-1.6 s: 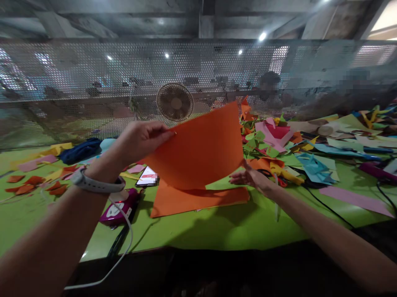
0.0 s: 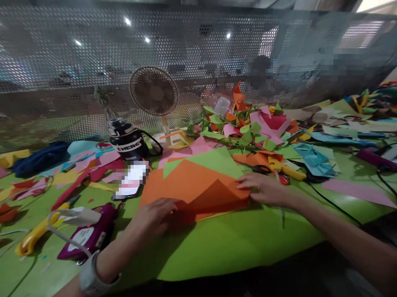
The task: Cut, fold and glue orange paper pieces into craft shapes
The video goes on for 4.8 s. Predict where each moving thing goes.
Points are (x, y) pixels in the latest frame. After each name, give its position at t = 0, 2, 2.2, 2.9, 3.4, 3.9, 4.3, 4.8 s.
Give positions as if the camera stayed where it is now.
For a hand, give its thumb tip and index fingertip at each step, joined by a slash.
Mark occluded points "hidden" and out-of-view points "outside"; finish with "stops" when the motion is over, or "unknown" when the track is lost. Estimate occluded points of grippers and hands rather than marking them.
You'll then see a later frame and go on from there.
orange paper sheet: (197, 188) (194, 177) (194, 178) (192, 183) (191, 185) (192, 185) (190, 183) (193, 185)
right hand: (248, 193)/(235, 192) (219, 210)/(210, 187) (219, 210)/(210, 186) (219, 213)/(214, 186) (221, 215)/(214, 186) (219, 212)/(214, 187) (219, 212)/(215, 185) (234, 206)/(232, 179)

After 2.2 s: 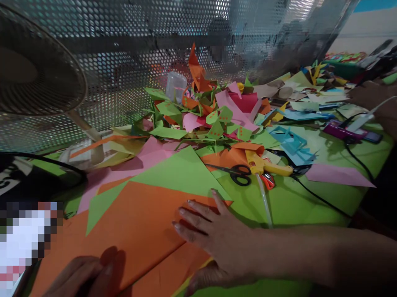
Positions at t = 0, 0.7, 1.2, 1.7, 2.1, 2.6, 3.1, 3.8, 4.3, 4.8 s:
orange paper sheet: (138, 231) (142, 229) (144, 229) (146, 228) (139, 231) (145, 232) (139, 236) (144, 234) (134, 247) (140, 238)
right hand: (188, 292)/(174, 225) (194, 272)/(181, 218) (197, 268)/(181, 219) (194, 265)/(182, 217) (192, 274)/(183, 214) (215, 249)/(207, 194) outside/(179, 214) outside/(194, 214) (199, 262)/(204, 212) (185, 221)/(186, 185)

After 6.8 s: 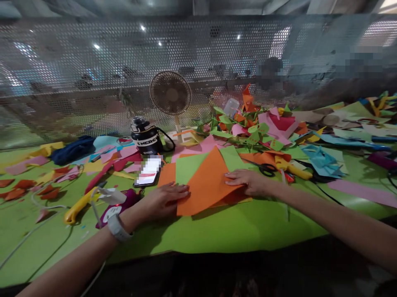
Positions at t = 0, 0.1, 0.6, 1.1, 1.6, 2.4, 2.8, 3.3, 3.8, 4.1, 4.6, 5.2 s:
orange paper sheet: (210, 183) (209, 174) (206, 173) (206, 173) (207, 168) stops
left hand: (181, 204)/(191, 195) (183, 193)/(183, 196) (184, 181)/(175, 191) (183, 182)/(176, 192) (215, 204)/(215, 179) (213, 201)/(212, 179) (214, 201)/(212, 179) (214, 202)/(212, 179) (213, 201)/(214, 177) (213, 200)/(212, 178) (214, 198)/(212, 179) (217, 202)/(212, 179)
right hand: (240, 190)/(225, 185) (233, 184)/(226, 182) (222, 170)/(234, 176) (223, 170)/(233, 176) (222, 169)/(232, 176) (223, 174)/(231, 176) (226, 173)/(234, 175) (227, 173)/(234, 175) (227, 173)/(234, 175) (227, 173)/(235, 176) (227, 169)/(233, 173) (213, 199)/(211, 177)

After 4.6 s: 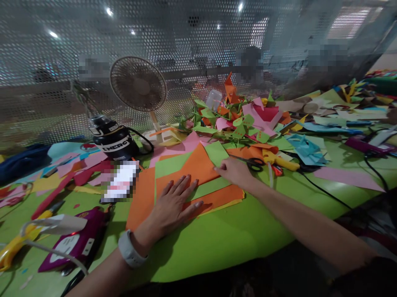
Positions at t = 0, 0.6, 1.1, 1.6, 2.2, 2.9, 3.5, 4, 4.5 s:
orange paper sheet: (192, 170) (190, 168) (190, 172) (189, 174) (186, 175) (189, 173) (189, 171) (184, 176) (182, 178)
left hand: (201, 204)/(197, 182) (204, 209)/(198, 181) (192, 214)/(187, 183) (179, 222)/(175, 189) (179, 222)/(175, 188) (175, 213)/(174, 186) (193, 194)/(174, 202) (175, 200)/(151, 214) (161, 203)/(135, 217)
right hand: (214, 168)/(221, 171) (199, 206)/(197, 179) (209, 201)/(209, 173) (202, 157)/(206, 157) (180, 197)/(193, 192) (201, 182)/(215, 178) (194, 192)/(209, 186) (195, 192)/(208, 186) (196, 194)/(209, 189)

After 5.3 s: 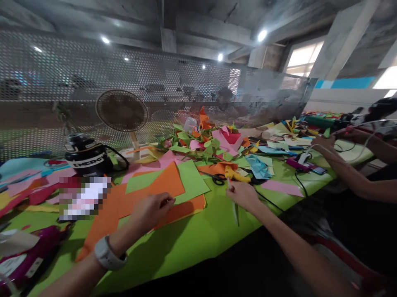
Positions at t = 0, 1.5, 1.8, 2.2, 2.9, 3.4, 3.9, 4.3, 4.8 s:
orange-red utility knife: hidden hidden (229, 197) (189, 199) (182, 181) (194, 172) (193, 176) (196, 182) (198, 188)
yellow hot glue gun: (236, 176) (237, 164) (237, 165) (240, 169) (238, 173) stops
right hand: (227, 191)/(230, 195) (237, 169)/(237, 173) (236, 169)/(237, 172) (241, 173)/(243, 173) (173, 186)/(174, 188) (192, 173)/(194, 174) (194, 175)/(192, 176) (193, 186)/(191, 183) (198, 191)/(192, 184)

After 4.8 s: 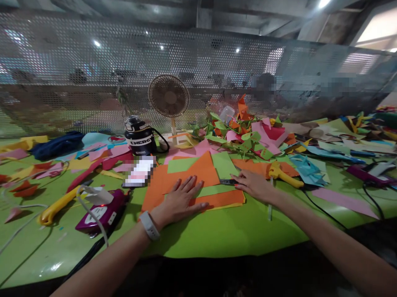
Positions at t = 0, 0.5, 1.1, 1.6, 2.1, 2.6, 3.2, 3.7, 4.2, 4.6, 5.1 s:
orange-red utility knife: (234, 182) (234, 185) (227, 184) (221, 186) (216, 188) (211, 186) (206, 189) (203, 190) (201, 190) (197, 190) (192, 193)
right hand: (235, 185)/(228, 177) (235, 187)/(227, 181) (228, 187)/(221, 181) (223, 189)/(216, 182) (222, 191)/(215, 184) (214, 190)/(207, 184) (209, 193)/(203, 185) (205, 193)/(198, 186) (206, 193)/(199, 187) (200, 194)/(194, 187) (196, 195)/(190, 188)

